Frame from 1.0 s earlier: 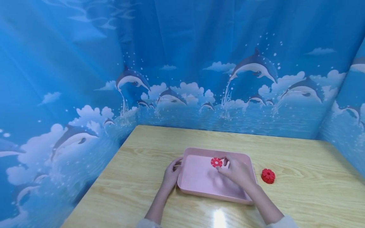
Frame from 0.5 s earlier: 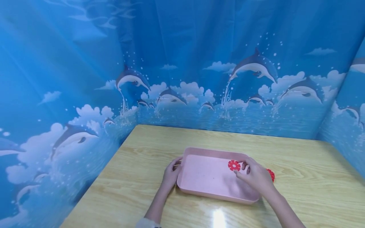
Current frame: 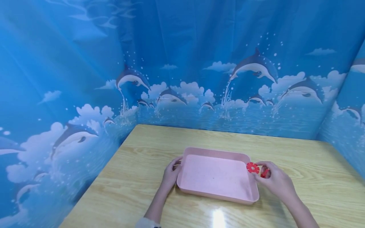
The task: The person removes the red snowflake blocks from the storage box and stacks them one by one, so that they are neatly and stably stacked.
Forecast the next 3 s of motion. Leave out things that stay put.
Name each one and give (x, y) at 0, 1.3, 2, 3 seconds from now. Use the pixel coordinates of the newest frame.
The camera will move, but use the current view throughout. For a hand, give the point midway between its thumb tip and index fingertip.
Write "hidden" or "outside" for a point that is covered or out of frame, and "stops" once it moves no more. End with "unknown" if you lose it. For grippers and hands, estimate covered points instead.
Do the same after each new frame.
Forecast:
red snowflake block: (253, 168) (270, 172) (268, 173) hidden
right hand: (255, 170) (272, 173) (271, 173) unknown

